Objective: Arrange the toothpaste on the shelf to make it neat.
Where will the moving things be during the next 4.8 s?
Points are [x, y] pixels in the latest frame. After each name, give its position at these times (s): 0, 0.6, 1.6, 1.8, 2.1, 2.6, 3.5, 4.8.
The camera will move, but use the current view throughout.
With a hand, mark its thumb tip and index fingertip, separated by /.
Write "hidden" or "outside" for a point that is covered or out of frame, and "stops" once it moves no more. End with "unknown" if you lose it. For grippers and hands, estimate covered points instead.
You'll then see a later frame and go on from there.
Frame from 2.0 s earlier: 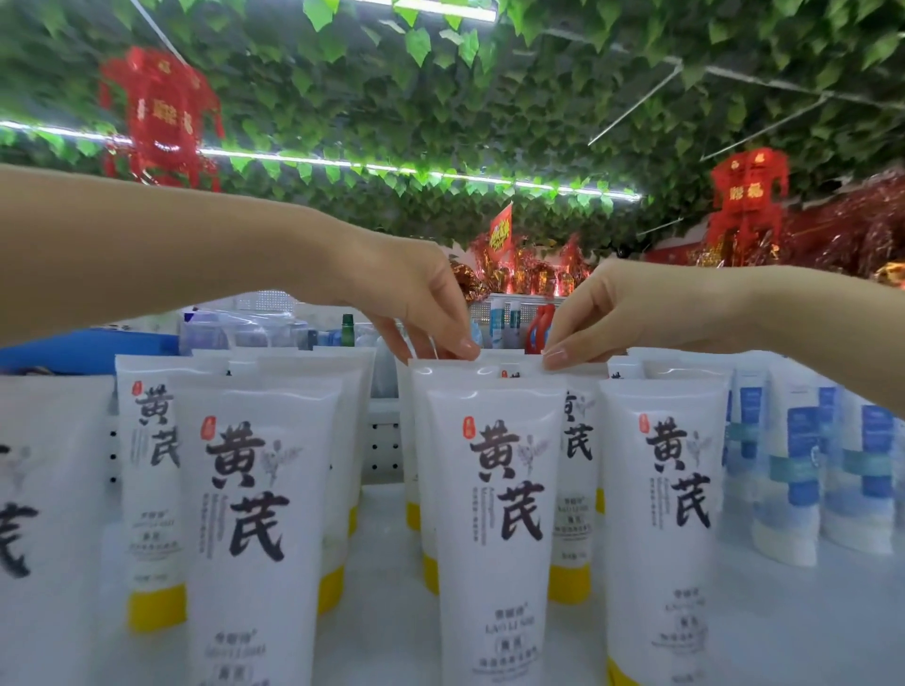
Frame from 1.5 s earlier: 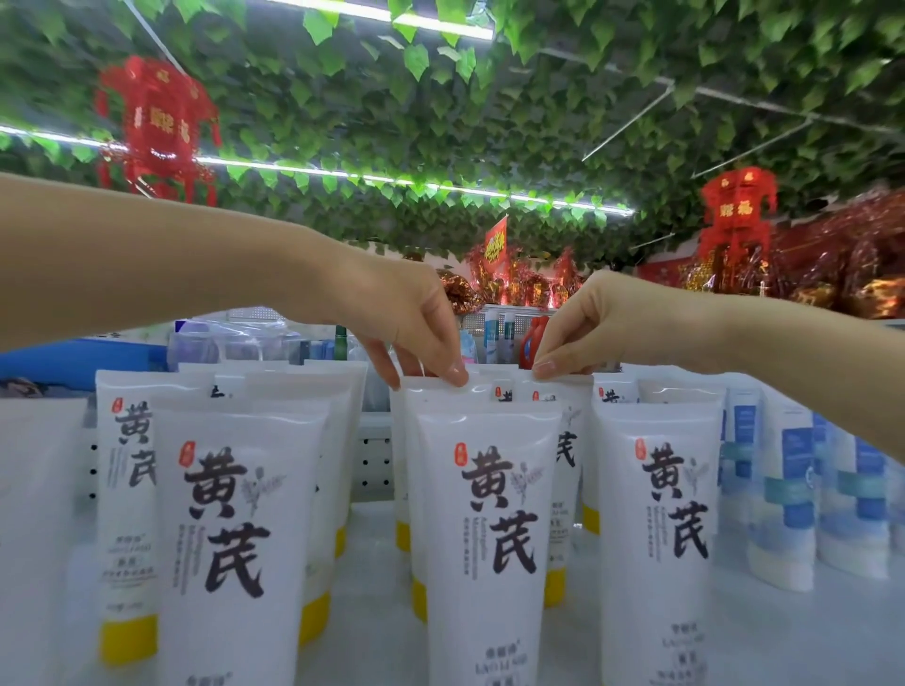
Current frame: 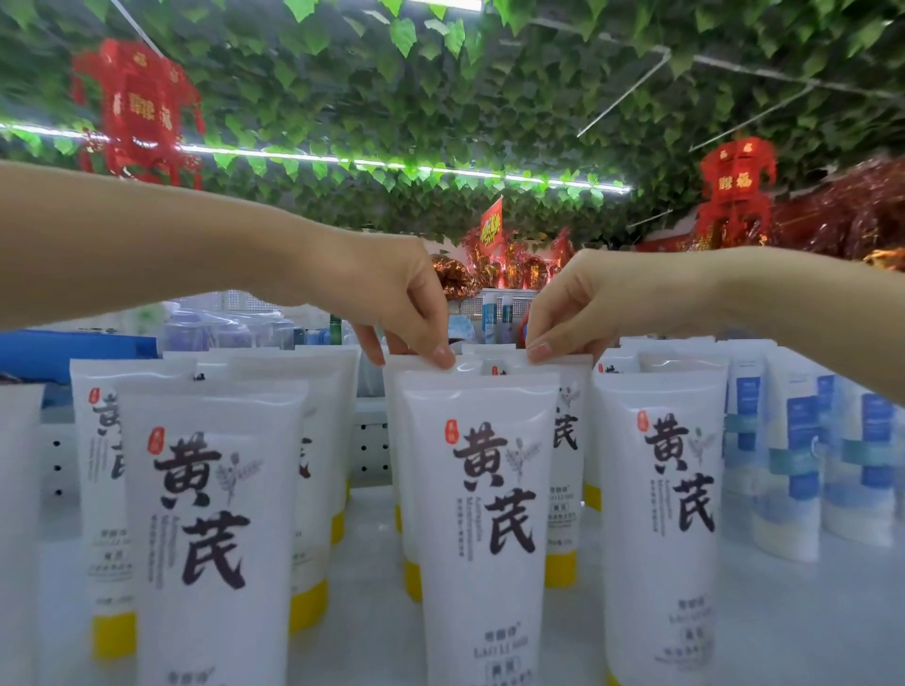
white tube with yellow cap: [564, 470] [565, 449] stops
white tube with yellow cap: [393, 446] [393, 446] [397, 445] [394, 445] [395, 445] [417, 369] stops
left hand: [455, 361]/[448, 371] [454, 293]/[431, 317] [418, 355]/[427, 363] [426, 351]/[428, 363] [428, 349]/[426, 363] [428, 296]/[420, 316] [424, 316]/[414, 331] [435, 294]/[425, 314]
right hand: [526, 358]/[530, 369] [510, 288]/[519, 312] [499, 352]/[497, 360] [496, 351]/[495, 361] [496, 351]/[493, 360] [489, 307]/[494, 318] [486, 326]/[484, 332] [474, 335]/[485, 343]

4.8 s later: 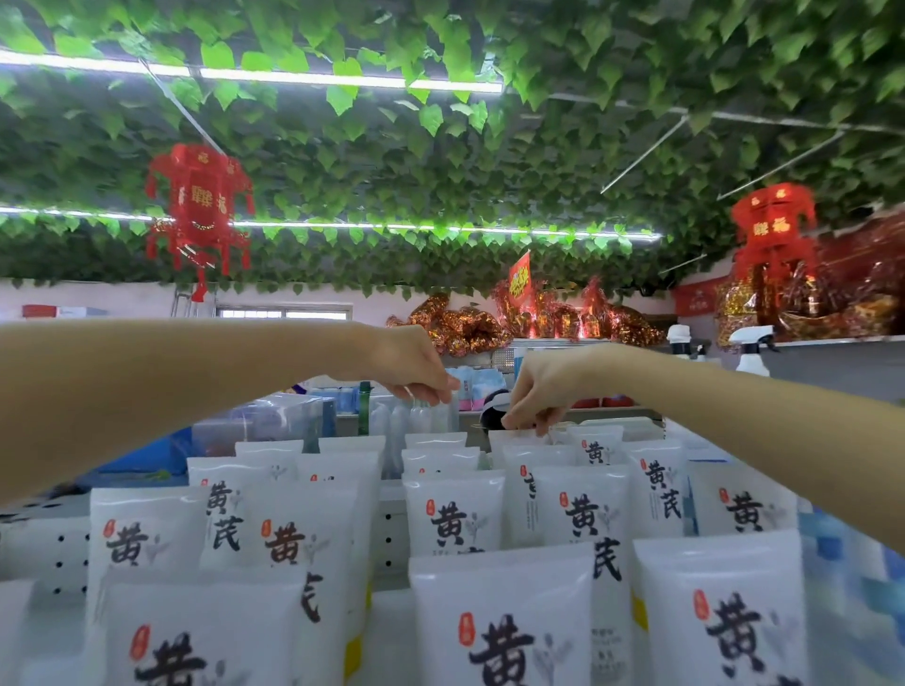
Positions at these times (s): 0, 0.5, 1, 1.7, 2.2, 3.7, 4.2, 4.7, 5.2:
white tube with yellow cap: [745, 512] [745, 512] [745, 512] [809, 623] [805, 625] [749, 591] [759, 598] stops

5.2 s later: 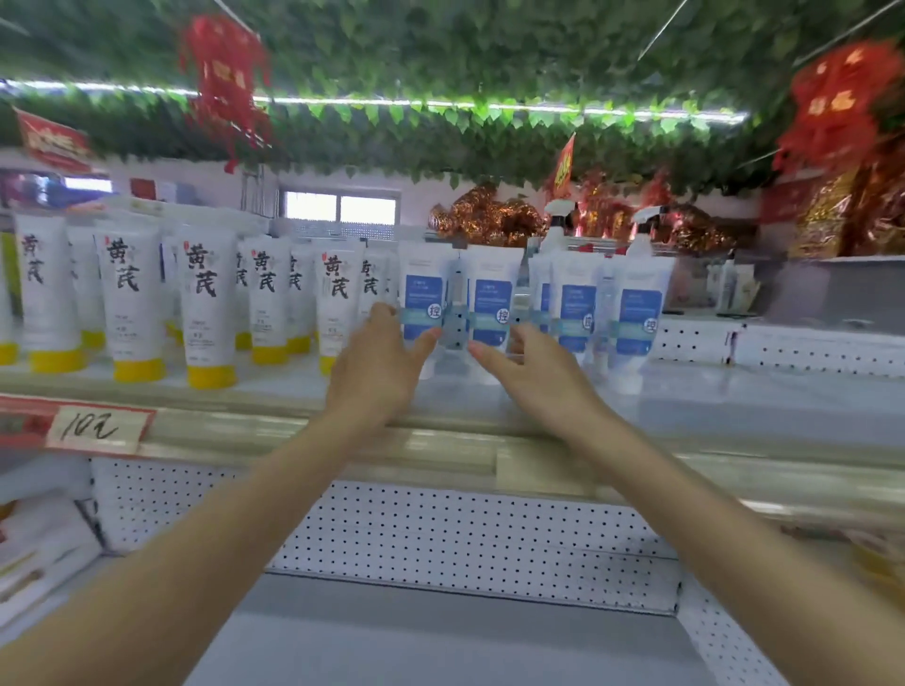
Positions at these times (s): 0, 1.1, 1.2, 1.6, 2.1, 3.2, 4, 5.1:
left hand: [438, 322]/[400, 313] [435, 337]/[426, 337] [434, 337]/[425, 335] [432, 335]/[421, 333] [434, 337]/[422, 338] [431, 349]/[418, 344] [560, 297]/[540, 261] [584, 341]/[572, 323]
right hand: [471, 337]/[483, 333] [469, 329]/[495, 321] [469, 331]/[484, 324] [468, 331]/[484, 335] [469, 330]/[481, 334] [573, 312]/[587, 336] [622, 339]/[664, 330] [624, 349]/[616, 346]

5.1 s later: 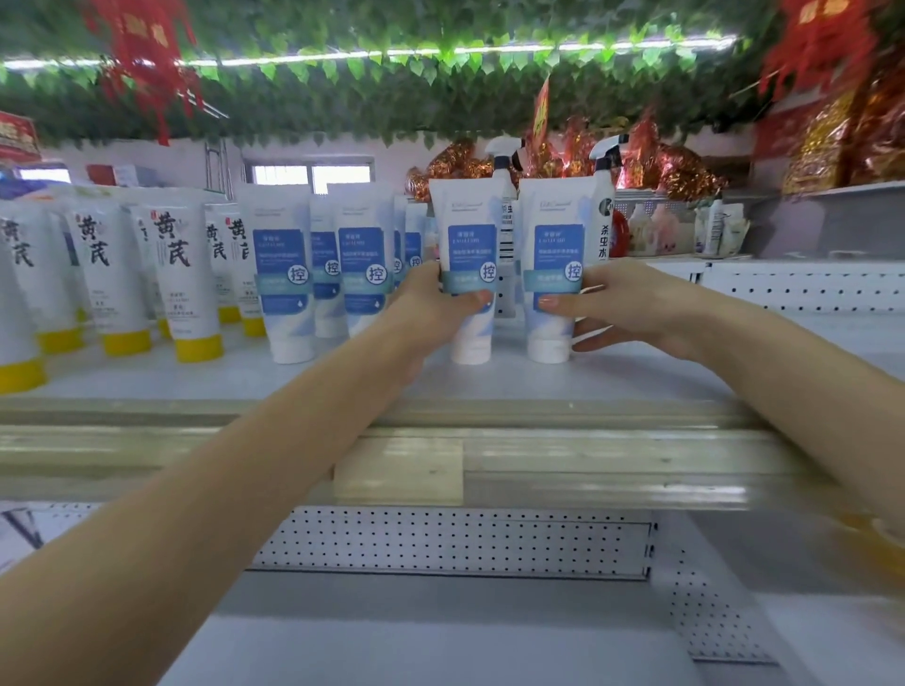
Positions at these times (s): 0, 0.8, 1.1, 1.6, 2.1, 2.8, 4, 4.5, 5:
white tube with blue label: [324, 266] [324, 266] [324, 266] [324, 266] [331, 254] [335, 260] [336, 267] [333, 269] [310, 219]
white tube with blue label: hidden hidden hidden [407, 245] [407, 245] [394, 225] hidden [392, 246] [392, 246]
left hand: [490, 294]/[479, 273] [491, 273]/[459, 262] [512, 169]/[431, 123] [324, 30]/[322, 66] [322, 188]/[333, 191] [326, 207]/[328, 209] [319, 209]/[325, 219] [313, 209]/[329, 211] [464, 153]/[466, 164]
right hand: [538, 301]/[532, 298] [588, 157]/[595, 191] [623, 32]/[610, 86] [419, 25]/[435, 67] [377, 171]/[385, 181] [374, 202]/[376, 201] unknown

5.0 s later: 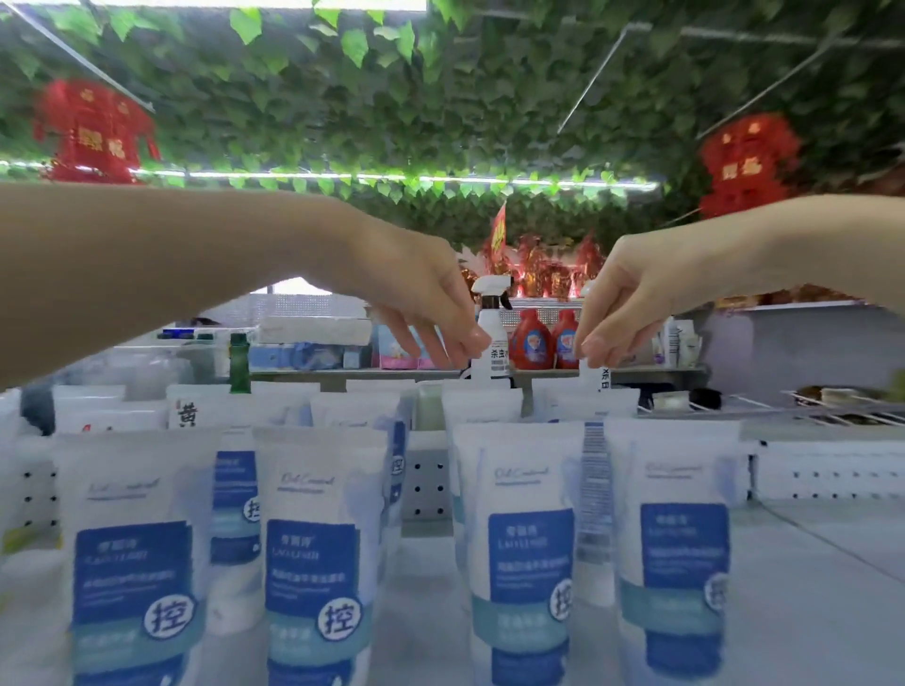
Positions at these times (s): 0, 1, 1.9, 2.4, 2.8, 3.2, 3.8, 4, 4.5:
white tube with blue label: [478, 413] [480, 409] [468, 477] stops
white tube with blue label: [595, 488] [584, 487] [600, 415] stops
white tube with blue label: hidden hidden [486, 381] [489, 382] [491, 383] [487, 383] [435, 394] stops
white tube with blue label: hidden hidden [551, 432] [546, 432] [548, 431] [551, 432] [554, 410] stops
white tube with blue label: [397, 460] [397, 460] [397, 460] [397, 460] [397, 460] [397, 460] [397, 460] [397, 460] [297, 451]
left hand: [477, 336]/[476, 345] [480, 407]/[481, 423] [492, 379]/[476, 392] [481, 384]/[487, 394] [480, 385]/[484, 397] [487, 379]/[484, 391] [301, 337]/[288, 338] [286, 347]/[293, 371] [288, 387]/[292, 396]
right hand: [580, 377]/[601, 388] [581, 399]/[581, 404] [537, 371]/[531, 379] [532, 376]/[534, 386] [534, 378]/[538, 388] [542, 374]/[552, 388] [412, 319]/[430, 335] [342, 338]/[370, 354] [373, 374]/[379, 382]

